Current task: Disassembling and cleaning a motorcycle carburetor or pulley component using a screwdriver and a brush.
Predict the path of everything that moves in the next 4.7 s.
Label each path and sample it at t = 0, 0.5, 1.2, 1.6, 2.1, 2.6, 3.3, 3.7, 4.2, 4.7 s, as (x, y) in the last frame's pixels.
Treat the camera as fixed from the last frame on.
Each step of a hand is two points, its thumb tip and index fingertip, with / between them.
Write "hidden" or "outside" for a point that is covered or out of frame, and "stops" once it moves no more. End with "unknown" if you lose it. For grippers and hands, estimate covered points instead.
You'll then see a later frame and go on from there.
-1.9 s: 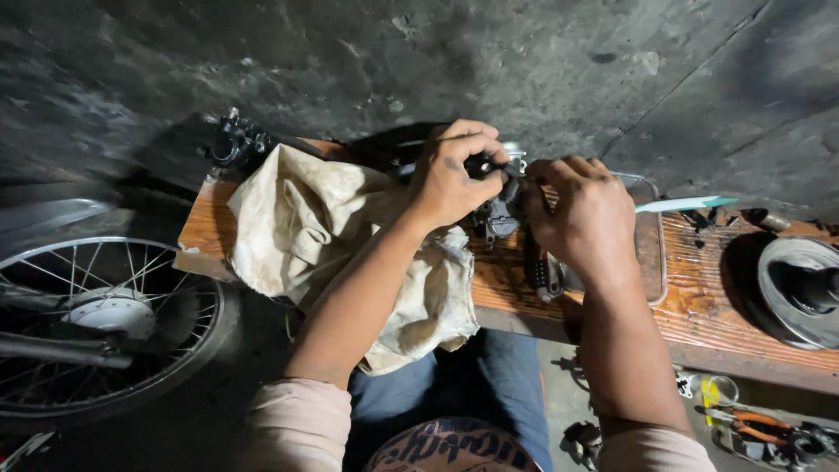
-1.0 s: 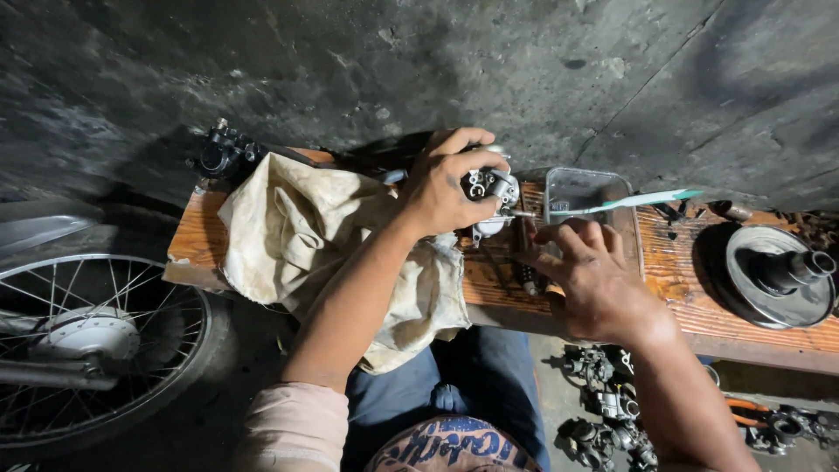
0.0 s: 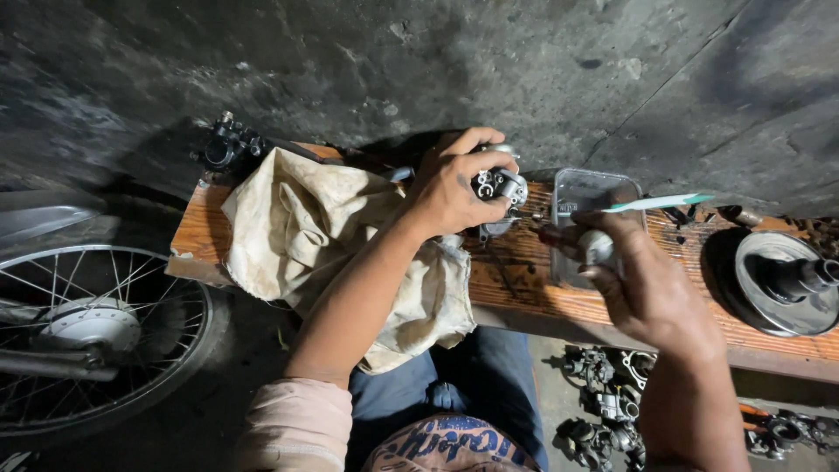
red and black handled screwdriver: (574, 240) (621, 166) (575, 167) (574, 166) (571, 167) (549, 182) (572, 160) (576, 154) (564, 164) (562, 151)
right hand: (597, 271)/(596, 215) (676, 190)/(698, 120) (621, 187)/(652, 119) (623, 182)/(653, 117) (619, 183)/(650, 118) (550, 205)/(600, 157) (560, 171)/(590, 113) (557, 147)/(603, 125) (523, 158)/(572, 104) (549, 151)/(575, 86)

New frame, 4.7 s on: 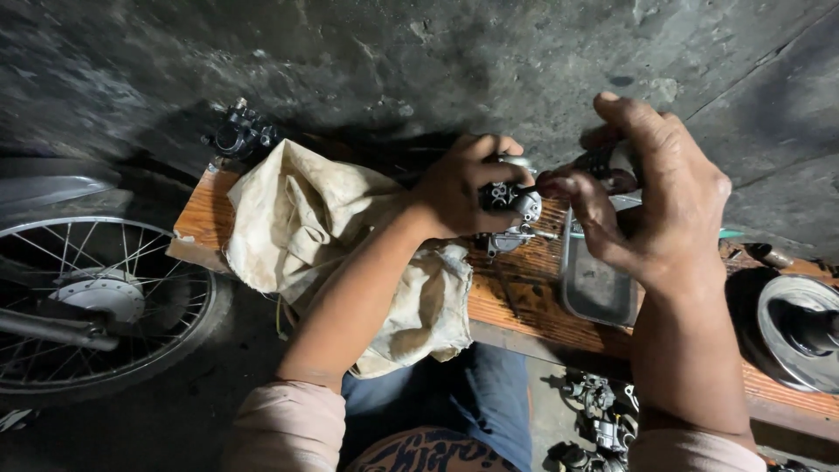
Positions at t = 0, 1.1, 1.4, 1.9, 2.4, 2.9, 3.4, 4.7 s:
red and black handled screwdriver: (590, 169) (585, 188) (581, 199) (583, 189) (581, 186) (581, 186) stops
right hand: (575, 165)/(611, 100) (585, 215)/(602, 160) (590, 242)/(597, 173) (594, 215)/(600, 137) (576, 218)/(595, 131) (565, 199)/(602, 123) (567, 176)/(615, 130) (576, 189)/(612, 122)

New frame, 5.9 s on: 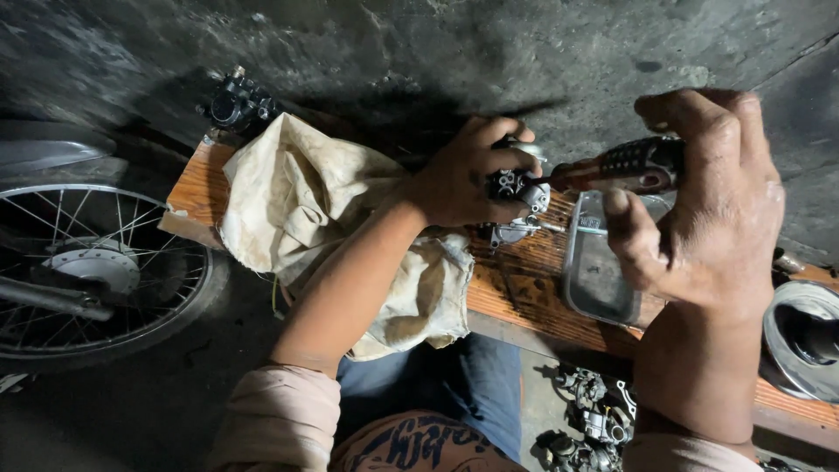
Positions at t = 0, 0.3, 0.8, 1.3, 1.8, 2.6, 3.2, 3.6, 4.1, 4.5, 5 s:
red and black handled screwdriver: (611, 168) (606, 175) (597, 177) (593, 181) (591, 180) (633, 193) (628, 186) (626, 187) (624, 190) (613, 195) (620, 192)
right hand: (609, 179)/(659, 98) (579, 158)/(647, 138) (601, 209)/(624, 134) (583, 202)/(619, 151) (581, 205)/(615, 151) (632, 221)/(659, 170) (632, 201)/(656, 165) (629, 202)/(658, 164) (594, 194)/(673, 151) (617, 236)/(636, 157) (614, 219)/(655, 121)

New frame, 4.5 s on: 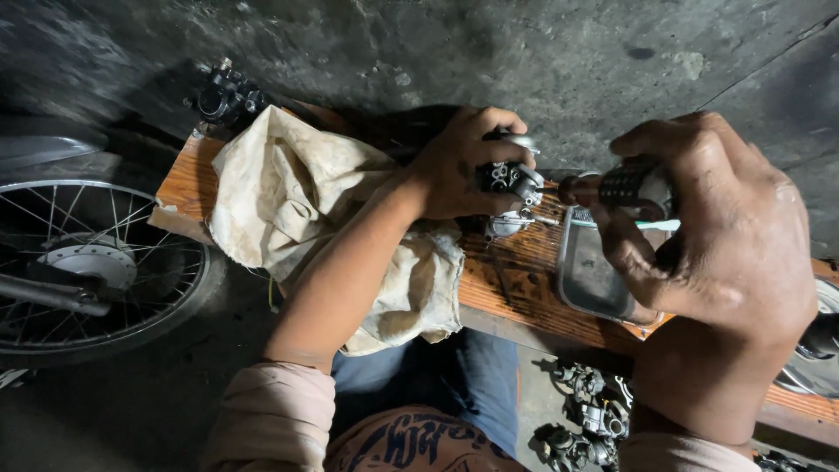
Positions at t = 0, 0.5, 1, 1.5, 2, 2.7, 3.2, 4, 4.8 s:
red and black handled screwdriver: (612, 187) (619, 184) (626, 183) (632, 183) (644, 183) (632, 181) (634, 183) (632, 189) (646, 183)
right hand: (616, 230)/(636, 147) (613, 212)/(657, 110) (591, 182)/(661, 115) (599, 174)/(663, 113) (611, 166)/(679, 128) (633, 211)/(673, 101) (596, 197)/(676, 114) (643, 253)/(667, 108) (612, 186)/(684, 130)

